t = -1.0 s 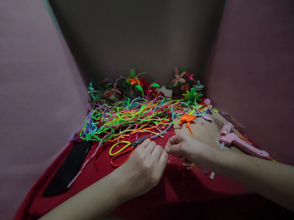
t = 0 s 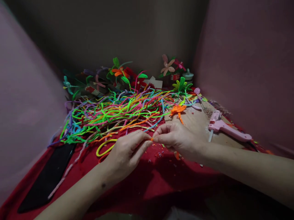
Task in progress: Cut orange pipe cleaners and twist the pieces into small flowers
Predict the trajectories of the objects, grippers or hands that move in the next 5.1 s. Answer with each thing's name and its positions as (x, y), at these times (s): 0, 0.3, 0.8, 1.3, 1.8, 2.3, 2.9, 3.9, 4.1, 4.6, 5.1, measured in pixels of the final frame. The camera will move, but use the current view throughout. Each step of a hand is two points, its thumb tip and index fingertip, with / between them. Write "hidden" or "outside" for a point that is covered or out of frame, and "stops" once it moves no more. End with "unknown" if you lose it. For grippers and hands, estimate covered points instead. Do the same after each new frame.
short orange pipe cleaner: (164, 145) (154, 143) (155, 143) (154, 143) (155, 141) (156, 137) (154, 137) (152, 137) stops
left hand: (150, 142)/(152, 146) (154, 141)/(150, 151) (156, 143)/(154, 150) (156, 143)/(154, 149) (153, 142)/(155, 147) (155, 139)/(156, 145) (152, 138)/(154, 144) (148, 141)/(151, 142) (148, 139)/(149, 142) stops
right hand: (155, 141)/(158, 142) (159, 142)/(155, 146) (160, 142)/(158, 147) (159, 143)/(158, 147) (161, 140)/(159, 143) (160, 137)/(157, 140) (158, 136)/(156, 139) (152, 138)/(153, 140) (152, 138)/(152, 140) (149, 136)/(155, 138) (151, 134)/(158, 139)

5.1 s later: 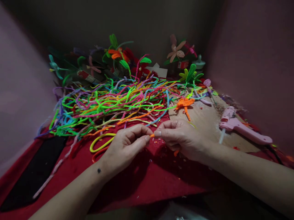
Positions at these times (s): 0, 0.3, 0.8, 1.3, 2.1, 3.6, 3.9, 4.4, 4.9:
short orange pipe cleaner: (154, 136) (155, 136) (155, 137) (155, 135) (158, 130) (159, 130) (159, 130) (164, 123) (161, 126)
left hand: (151, 137)/(153, 139) (154, 138)/(153, 142) (153, 137)/(152, 141) (152, 137)/(152, 137) (149, 133)/(151, 134) (151, 133)/(147, 141) (148, 133)/(143, 141) (147, 129)/(145, 131) (148, 130)/(150, 126)
right hand: (154, 133)/(162, 138) (156, 135)/(161, 137) (156, 136)/(157, 138) (156, 135)/(161, 137) (162, 131)/(165, 138) (167, 128)/(168, 135) (174, 123)/(173, 129) (171, 121)/(168, 124) (170, 124)/(167, 130)

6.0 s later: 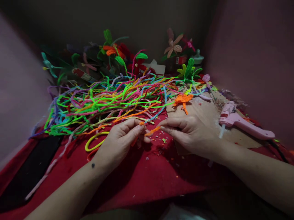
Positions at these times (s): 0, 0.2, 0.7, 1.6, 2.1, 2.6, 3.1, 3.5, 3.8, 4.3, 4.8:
short orange pipe cleaner: (153, 131) (153, 130) (151, 127) (154, 132) (152, 115) (164, 127) (159, 119) (159, 123) stops
left hand: (146, 126)/(146, 132) (153, 132)/(152, 136) (139, 132)/(134, 141) (147, 149)/(141, 158) (145, 133)/(141, 140) (151, 139)/(148, 146) (150, 134)/(146, 140) (149, 137)/(145, 139) (149, 135)/(145, 141) (146, 132)/(142, 135) (146, 135)/(144, 142)
right hand: (163, 128)/(158, 132) (161, 135)/(157, 137) (167, 124)/(169, 134) (167, 116)/(167, 125) (167, 110)/(165, 115) (159, 122)/(155, 126) (165, 110)/(159, 114) (170, 108)/(167, 111) (171, 107)/(169, 109) (171, 107)/(168, 106) (173, 107)/(172, 105)

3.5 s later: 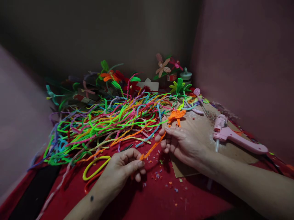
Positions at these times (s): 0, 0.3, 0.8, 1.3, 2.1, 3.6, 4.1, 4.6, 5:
short orange pipe cleaner: (155, 145) (155, 148) (154, 144) (156, 145) (157, 144) (149, 164) (175, 160) (180, 172) (179, 175)
yellow and orange handled scissors: (101, 170) (101, 170) (101, 170) (101, 170) (101, 170) (108, 168) (109, 182) (137, 185) (138, 184)
left hand: (146, 162)/(143, 164) (145, 161)/(142, 166) (143, 156)/(139, 159) (143, 160)/(142, 168) (155, 163)/(148, 162) (97, 179)/(106, 170) (108, 187)/(112, 168) (134, 186)/(142, 164) (134, 187)/(144, 169)
right hand: (164, 129)/(161, 133) (165, 128)/(163, 131) (166, 128)/(161, 129) (167, 127)/(165, 127) (166, 125)/(163, 126) (156, 166)/(150, 168) (156, 151)/(158, 158) (155, 160)/(158, 168) (154, 163)/(157, 171)

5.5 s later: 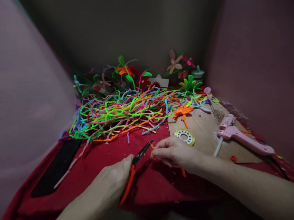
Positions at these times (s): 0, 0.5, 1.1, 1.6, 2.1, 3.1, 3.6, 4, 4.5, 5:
short orange pipe cleaner: (172, 160) (172, 148) (173, 143) (172, 121) (176, 106) (164, 150) (165, 148) (164, 149) (161, 143) (159, 139)
long orange pipe cleaner: (130, 130) (130, 130) (137, 128) (139, 132) (136, 136) (140, 136) (141, 130) (143, 135) (165, 151) (163, 149)
yellow and orange handled scissors: (133, 168) (122, 133) (127, 129) (118, 138) (109, 140) (96, 132) (114, 148) (130, 162) (112, 166) (114, 144)
left hand: (129, 174)/(139, 163) (119, 136)/(125, 123) (126, 132)/(129, 122) (126, 140)/(128, 128) (122, 141)/(125, 129) (113, 126)/(106, 114) unknown
right hand: (152, 154)/(154, 161) (156, 141)/(156, 140) (159, 133)/(157, 138) (165, 122)/(159, 127) (160, 123)/(151, 122) (144, 141)/(144, 145) (148, 135)/(146, 139) (147, 140)/(150, 144) (149, 137)/(146, 140) (150, 135)/(148, 138)

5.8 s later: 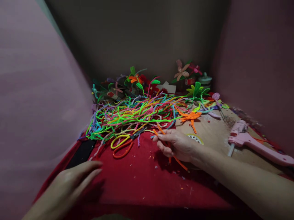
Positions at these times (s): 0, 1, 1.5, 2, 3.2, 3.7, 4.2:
short orange pipe cleaner: (166, 142) (166, 142) (166, 142) (166, 141) (159, 134) (159, 132) (160, 129)
long orange pipe cleaner: (171, 152) (169, 150) (169, 149) (169, 148) (161, 143) (158, 138) (156, 134)
pile of multicolored pipe cleaners: (134, 115) (132, 113) (135, 108) (133, 113) stops
left hand: (99, 173)/(103, 170) (135, 125)/(138, 121) (127, 102)/(129, 103) (129, 113)/(133, 106) (157, 126)/(157, 129) (155, 127)/(156, 130) (153, 128)/(153, 132)

